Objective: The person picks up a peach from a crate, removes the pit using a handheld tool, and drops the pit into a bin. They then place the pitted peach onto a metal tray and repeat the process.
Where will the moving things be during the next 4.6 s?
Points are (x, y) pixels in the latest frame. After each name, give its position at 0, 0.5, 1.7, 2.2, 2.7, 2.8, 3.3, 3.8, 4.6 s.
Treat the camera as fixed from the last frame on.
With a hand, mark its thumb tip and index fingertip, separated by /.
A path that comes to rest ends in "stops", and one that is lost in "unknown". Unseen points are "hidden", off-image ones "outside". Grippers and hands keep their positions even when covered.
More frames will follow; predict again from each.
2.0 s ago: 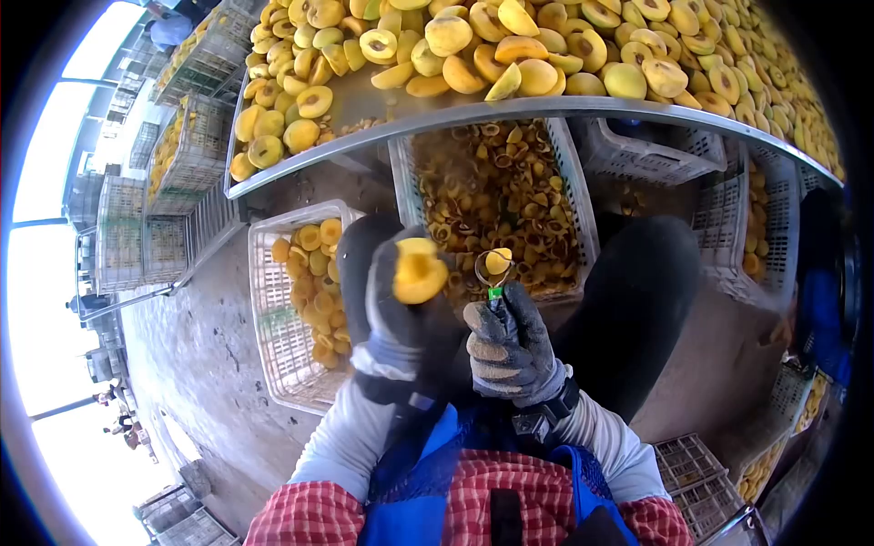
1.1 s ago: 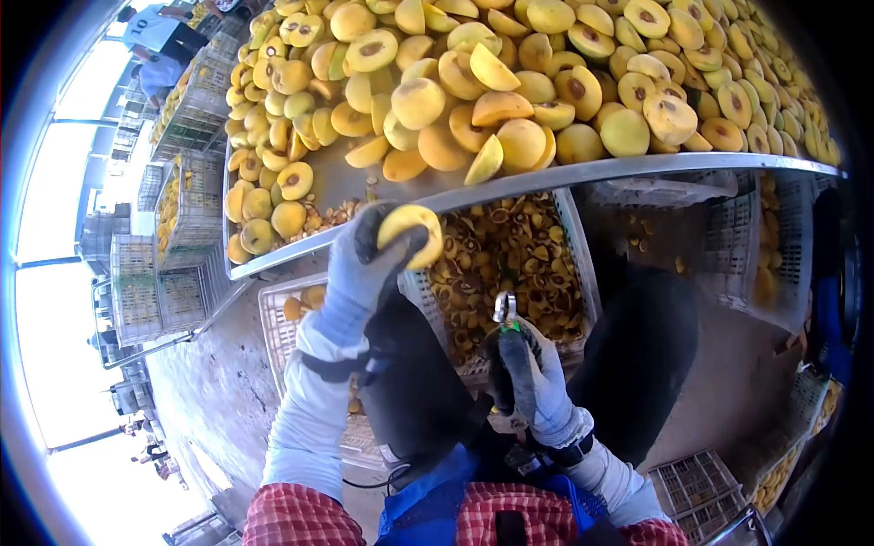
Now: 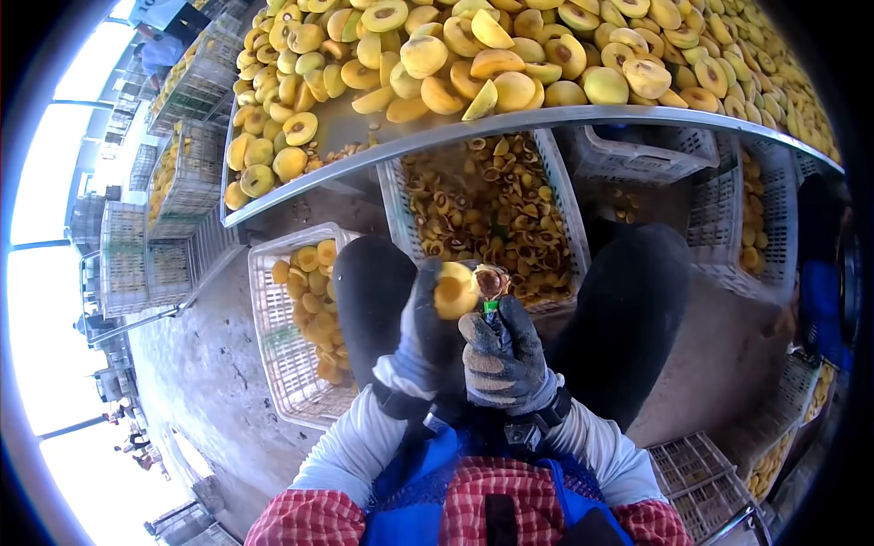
green-collared metal pitting tool: (490, 306) (479, 272) (518, 258) (506, 290) (496, 307) (499, 317) (460, 322) (474, 317) (500, 238)
yellow peach half: (423, 56) (423, 53) (474, 254) (483, 263) (497, 272) (507, 280) (453, 274) (372, 258) hidden
yellow peach half: (373, 100) (373, 100) (373, 100) (373, 100) (373, 100) (373, 100) (373, 100) (373, 100) (394, 135)
left hand: (425, 265)/(453, 267) (440, 70)/(388, 33) (465, 242)/(475, 228) (464, 252)/(479, 230) (490, 256)/(510, 252) (486, 257)/(509, 256) (406, 255)/(450, 243) (331, 267)/(338, 250) (390, 136)/(378, 111)
right hand: (508, 298)/(484, 339) (492, 271)/(468, 305) (492, 286)/(508, 263) (500, 312)/(502, 281) (518, 293)/(492, 345) (518, 300)/(499, 355) (454, 338)/(447, 319) (502, 305)/(479, 355) (496, 240)/(483, 267)

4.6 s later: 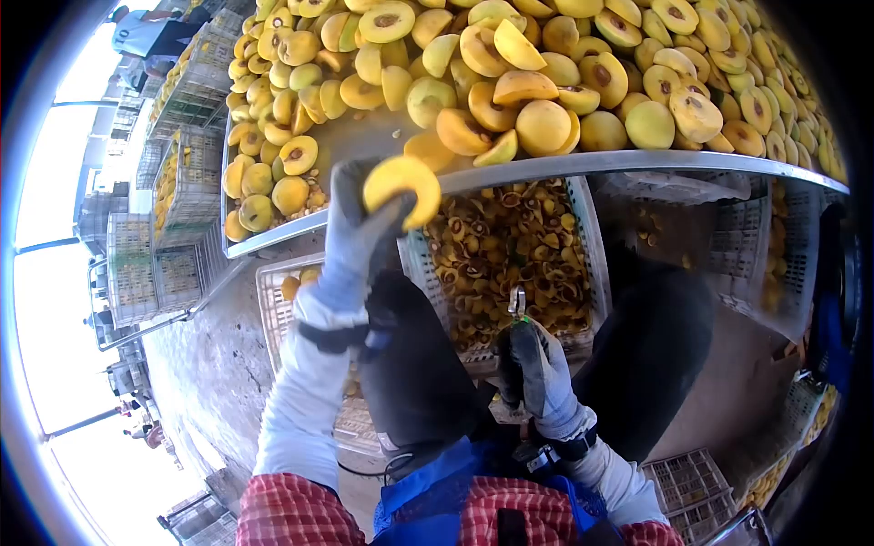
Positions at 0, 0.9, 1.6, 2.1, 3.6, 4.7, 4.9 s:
green-collared metal pitting tool: (522, 319) (512, 399) (531, 316) (512, 329) (515, 391) (512, 410) (504, 415)
yellow peach half: (403, 188) (435, 358) hidden hidden hidden hidden hidden
yellow peach half: hidden hidden hidden hidden (495, 373) (508, 388) (507, 378)
left hand: (398, 196)/(382, 160) (403, 349)/(417, 326) (424, 153)/(415, 135) (355, 188)/(335, 164) (476, 350)/(500, 321) (515, 374)/(527, 353) (514, 367)/(522, 342)
right hand: (518, 326)/(502, 349) (534, 381)/(501, 436) (540, 319)/(514, 345) (512, 337)/(497, 357) (503, 416)/(516, 396) (524, 412)/(491, 444) (526, 398)/(500, 450)

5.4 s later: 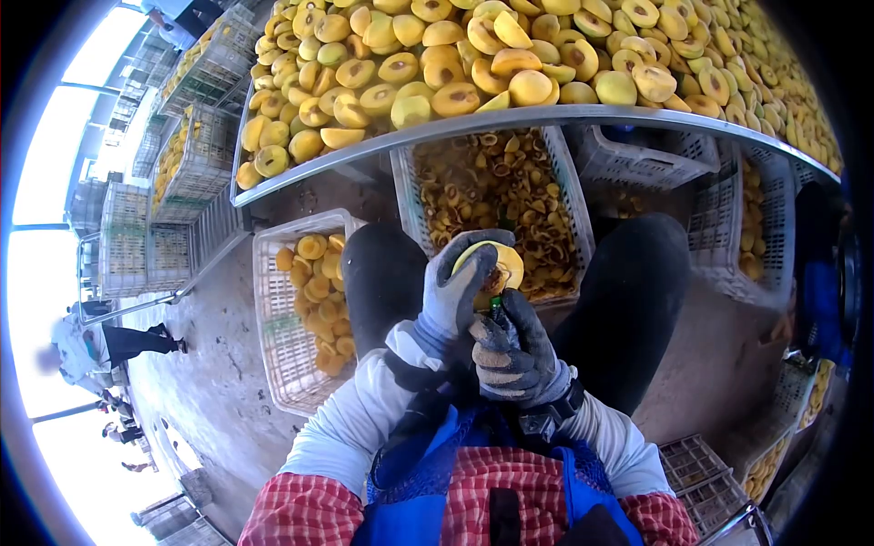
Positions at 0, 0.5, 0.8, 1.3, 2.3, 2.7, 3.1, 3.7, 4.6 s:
green-collared metal pitting tool: (496, 302) (512, 296) (503, 283) (516, 240) (505, 284) (503, 306) (491, 311) (506, 309) (483, 285)
yellow peach half: (492, 270) (464, 267) (309, 241) hidden hidden hidden hidden hidden hidden
yellow peach half: (411, 112) (411, 112) (411, 112) (407, 101) (489, 260) (500, 273) (491, 283) (509, 283) (470, 277)
left hand: (484, 249)/(501, 237) (448, 256)/(451, 237) (327, 229)/(306, 216) (424, 112)/(394, 94) (488, 240)/(493, 228) (511, 265)/(516, 253) (491, 263)/(502, 266) (490, 258)/(510, 260) (444, 270)/(464, 256)
right hand: (510, 289)/(503, 336) (532, 287)/(510, 330) (518, 279)/(497, 313) (526, 239)/(496, 259) (497, 297)/(496, 299) (517, 296)/(501, 335) (505, 302)/(489, 339) (522, 302)/(499, 338) (472, 312)/(479, 279)

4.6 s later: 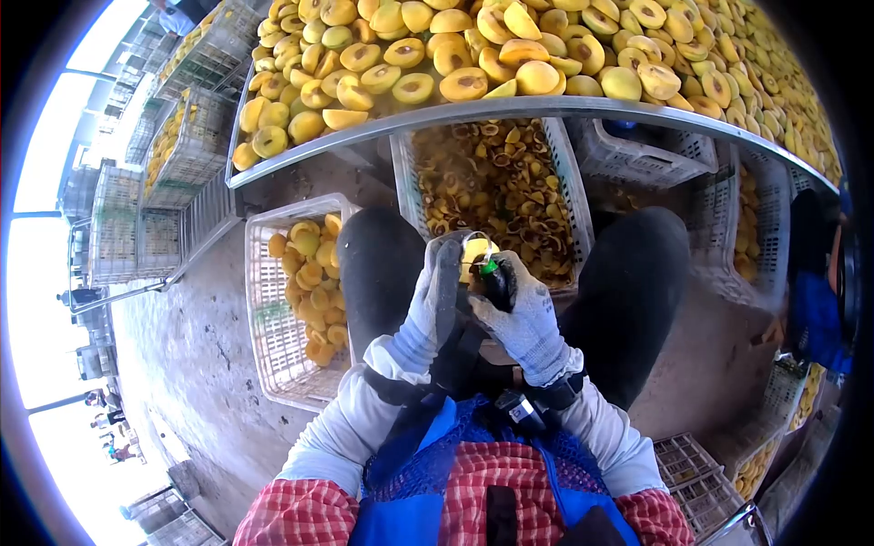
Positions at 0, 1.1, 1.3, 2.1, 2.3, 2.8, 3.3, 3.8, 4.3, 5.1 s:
green-collared metal pitting tool: (489, 268) (519, 227) (536, 209) (488, 259) (487, 271) (477, 289) (479, 243) (511, 205) (502, 251) (504, 269)
yellow peach half: (344, 117) (348, 108) (349, 106) (469, 228) (481, 238) (478, 260) hidden hidden hidden hidden
yellow peach half: hidden hidden (385, 87) (385, 87) (385, 87) (385, 87) (385, 87) (468, 156) (485, 222) (497, 241)
left hand: (450, 250)/(469, 238) (364, 107)/(328, 100) (360, 112)/(342, 90) (459, 216)/(455, 194) (470, 225)/(472, 202) (450, 236)/(474, 235) (369, 116)/(331, 101) (467, 141)/(467, 123) (488, 202)/(480, 186) (506, 225)/(502, 206)
right hand: (478, 295)/(485, 261) (502, 239)/(501, 246) (523, 219)/(512, 228) (483, 281)/(486, 256) (477, 295)/(475, 282) (497, 272)/(488, 329) (497, 237)/(469, 275) (509, 212)/(501, 223) (493, 274)/(497, 244) (500, 284)/(482, 285)

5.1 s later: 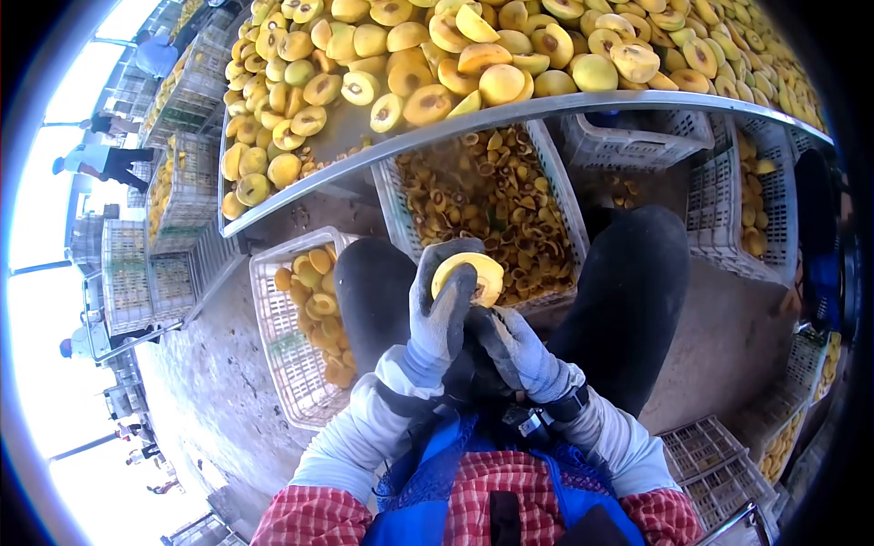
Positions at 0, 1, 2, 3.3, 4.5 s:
green-collared metal pitting tool: (481, 304) (468, 329) (480, 234) hidden (487, 255)
yellow peach half: (470, 278) (438, 283) hidden hidden hidden
yellow peach half: (386, 112) (386, 112) (450, 197) hidden hidden
left hand: (470, 269)/(468, 245) (408, 273)/(443, 264) (441, 176)/(444, 164) (443, 65)/(433, 37) (436, 79)/(436, 35)
right hand: (477, 322)/(461, 322) (489, 306)/(471, 359) (481, 245)/(475, 248) (466, 256)/(444, 288) (486, 252)/(469, 276)

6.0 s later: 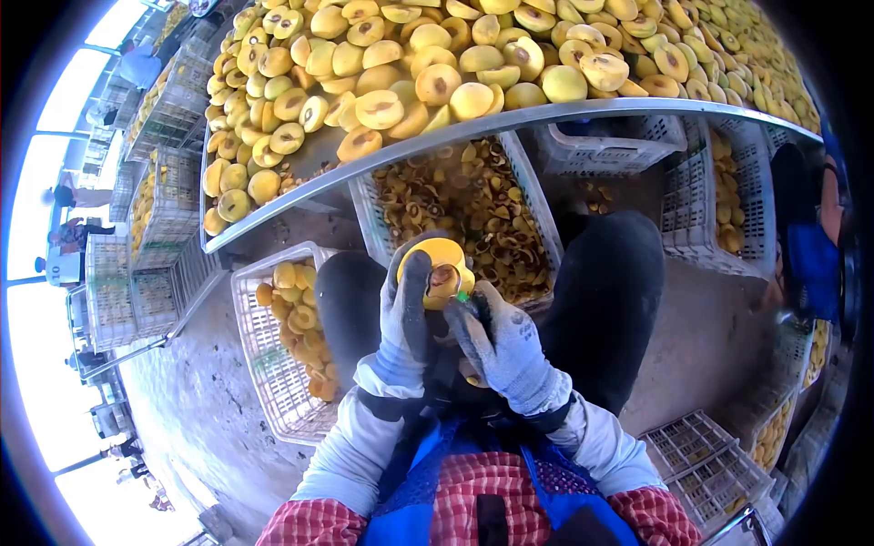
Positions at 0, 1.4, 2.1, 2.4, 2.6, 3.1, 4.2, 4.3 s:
green-collared metal pitting tool: (462, 296) (460, 270) (492, 256) (460, 283) (465, 303) (468, 310) (452, 333) (445, 339)
yellow peach half: hidden hidden (449, 248) (422, 273) (433, 286) (442, 292) (448, 302) (437, 303)
left hand: (408, 253)/(429, 241) (360, 148)/(328, 144) (446, 239)/(441, 215) (406, 263)/(419, 239) (416, 274)/(428, 251) (430, 279)/(435, 258) (441, 287)/(458, 278) (441, 295)/(451, 280)
right hand: (462, 313)/(473, 300) (471, 271)/(457, 310) (472, 289)/(492, 254) (468, 298)/(462, 289) (468, 314)/(473, 304) (460, 329)/(465, 313) (466, 322)/(444, 361) (461, 324)/(439, 363)

